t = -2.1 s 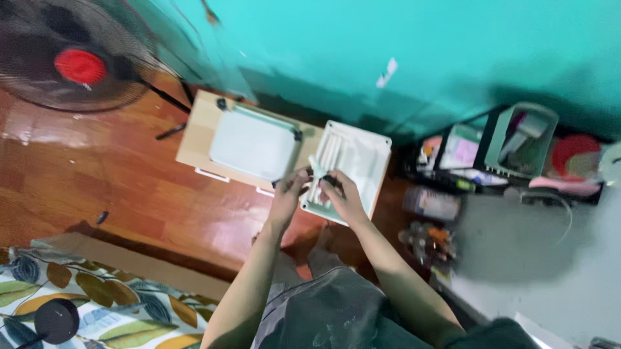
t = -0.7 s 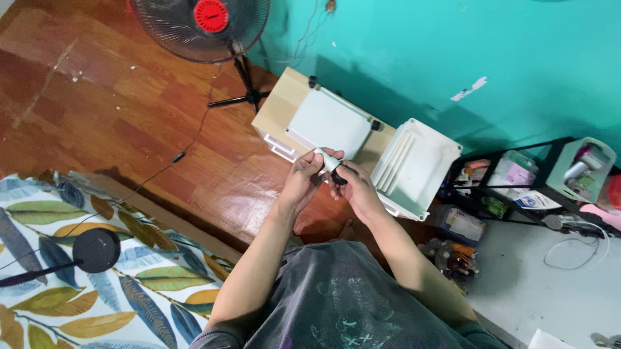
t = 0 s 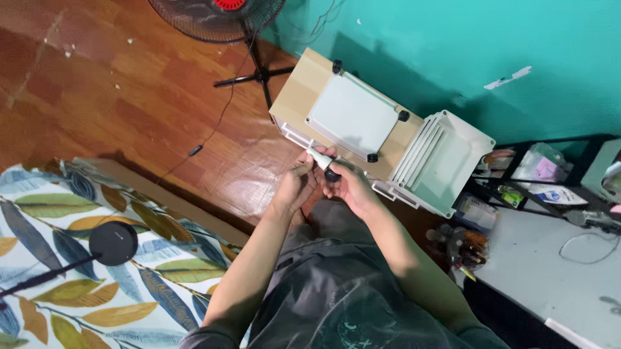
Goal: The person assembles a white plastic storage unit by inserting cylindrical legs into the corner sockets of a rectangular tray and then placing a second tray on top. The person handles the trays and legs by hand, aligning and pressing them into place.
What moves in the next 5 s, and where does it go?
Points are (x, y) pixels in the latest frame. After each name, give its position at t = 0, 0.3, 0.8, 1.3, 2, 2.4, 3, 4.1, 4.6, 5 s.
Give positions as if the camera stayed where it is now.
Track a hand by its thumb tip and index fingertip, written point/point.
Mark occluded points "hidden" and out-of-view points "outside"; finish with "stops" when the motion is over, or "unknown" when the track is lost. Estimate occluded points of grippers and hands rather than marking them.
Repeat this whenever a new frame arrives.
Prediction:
black caster wheel with short white leg: (326, 166) (318, 146) (314, 106) (312, 101) (312, 102) (317, 100) hidden (312, 102) (309, 106) (307, 108)
left hand: (309, 154)/(326, 150) (299, 142)/(311, 138) (303, 135)/(303, 134) (289, 130)/(292, 130) (297, 112)/(299, 104) (311, 108)/(320, 104) (323, 108)/(325, 95) (313, 115)/(319, 98) (317, 120)/(308, 105) (312, 103)/(301, 112)
right hand: (336, 165)/(327, 167) (322, 146)/(319, 139) (311, 110)/(315, 95) (311, 108)/(309, 93) (307, 114)/(313, 91) (323, 110)/(336, 86) (323, 110)/(338, 87) (318, 118)/(334, 89) stops

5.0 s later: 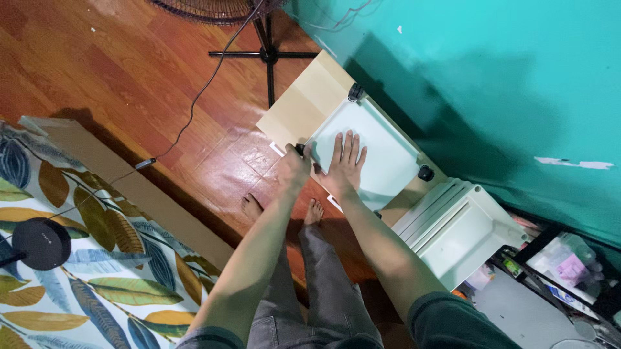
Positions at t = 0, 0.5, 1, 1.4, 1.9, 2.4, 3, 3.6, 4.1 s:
black caster wheel with short white leg: (301, 149) (312, 146) (311, 144) (309, 142) (313, 147) (309, 149) (307, 143) (314, 148) hidden
left hand: (309, 146)/(293, 150) (321, 148)/(303, 151) (315, 161)/(308, 135) (308, 152)/(308, 149) (314, 153)/(311, 144) (317, 154)/(306, 147) (310, 148)/(304, 145) (314, 148)/(308, 143) (319, 155)/(309, 132)

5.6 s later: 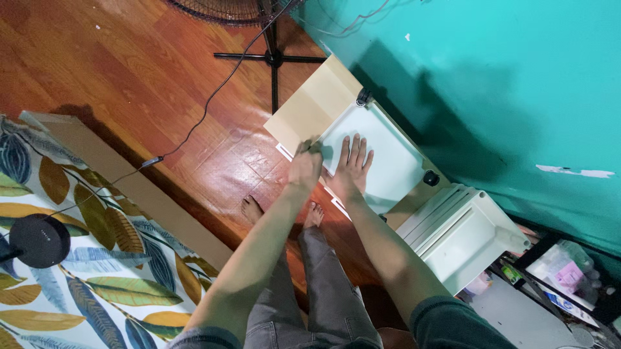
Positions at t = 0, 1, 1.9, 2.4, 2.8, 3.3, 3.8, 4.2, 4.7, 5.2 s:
black caster wheel with short white leg: (315, 145) (323, 144) (319, 160) (319, 160) (319, 160) (321, 164) (336, 151) (342, 139) (330, 136) hidden
white plastic tray with casters: (373, 158) (373, 158) (373, 158) (373, 158) (373, 158) (373, 172) (407, 161) (435, 144) (432, 152) (434, 171)
left hand: (317, 152)/(321, 137) (321, 154)/(323, 148) (322, 170)/(327, 174) (349, 167)/(349, 172) (356, 142)/(346, 144) (361, 135)/(348, 143) (376, 111)/(370, 120) (387, 83)/(386, 93) (375, 85)/(383, 102) (368, 154)/(385, 138)
right hand: (322, 169)/(351, 138) (323, 168)/(352, 136) (393, 233)/(397, 221) (419, 243)/(424, 234) (424, 218)/(428, 215) (425, 208)/(413, 207) (484, 229)/(460, 218) (532, 246)/(493, 215) (520, 245)/(475, 234) (492, 259)/(475, 244)

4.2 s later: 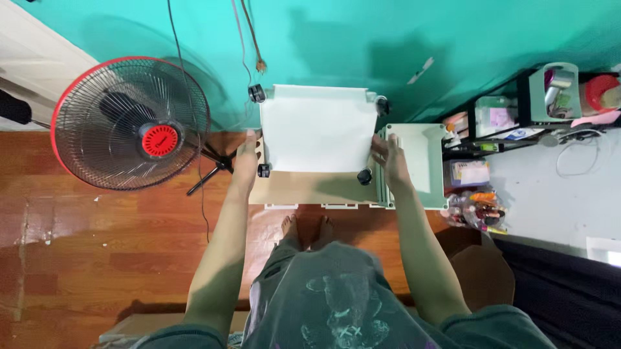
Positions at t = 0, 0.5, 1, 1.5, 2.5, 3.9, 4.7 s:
white plastic tray with casters: (318, 130) (318, 136) (327, 144) (323, 147) (325, 167) (318, 168) (318, 168)
left hand: (250, 133)/(262, 133) (243, 139)/(259, 140) (271, 168)/(273, 154) (268, 172)/(269, 157) (283, 178)/(284, 168) (333, 183)/(336, 186) (388, 186)/(390, 190)
right hand: (394, 136)/(373, 138) (392, 140)/(377, 154) (389, 159)/(378, 160) (385, 164)/(377, 164) (369, 182)/(369, 188) (391, 197)/(384, 194) (414, 190)/(418, 189)

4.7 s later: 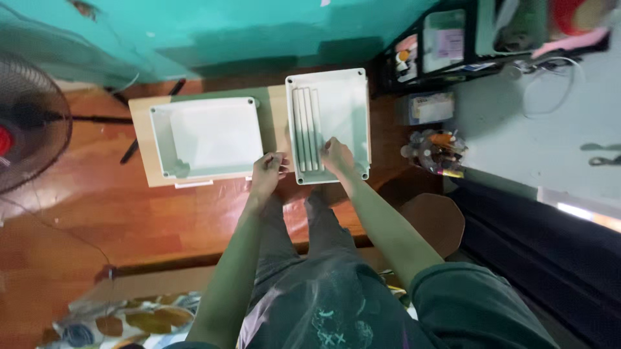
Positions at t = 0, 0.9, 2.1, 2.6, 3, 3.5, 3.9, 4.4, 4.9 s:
long white plastic tube: (317, 129) (240, 157) (178, 209) (170, 210) (168, 203) (207, 198) (197, 198) (237, 191) (273, 140)
left hand: (279, 156)/(286, 157) (210, 182)/(220, 171) (133, 217)/(141, 209) (144, 207)/(154, 198) (122, 224)/(124, 210) (162, 251)/(152, 240) (150, 233)/(142, 226) (191, 193)/(207, 189) (227, 164)/(227, 154)
right hand: (322, 150)/(329, 147) (261, 182)/(261, 177) (207, 220)/(206, 206) (167, 246)/(160, 229) (201, 209)/(202, 188) (247, 169)/(243, 164) (249, 170)/(250, 169) (239, 192)/(237, 188) (272, 137)/(273, 133)

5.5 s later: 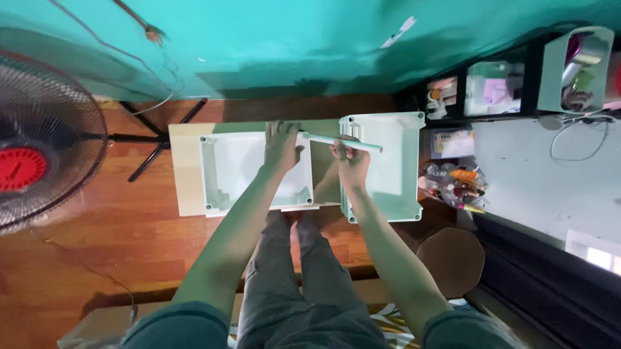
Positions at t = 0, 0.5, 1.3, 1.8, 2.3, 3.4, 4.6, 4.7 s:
long white plastic tube: (343, 142) (323, 134) (318, 122) (317, 125) (316, 126) (317, 122) stops
left hand: (301, 148)/(298, 126) (298, 136)/(300, 136) stops
right hand: (338, 142)/(336, 141) (316, 140)/(320, 134) (306, 109)/(313, 131) (301, 120)/(308, 127) (301, 106)/(310, 117) (302, 107)/(304, 120) (290, 120)/(302, 128) (299, 106)/(306, 119)

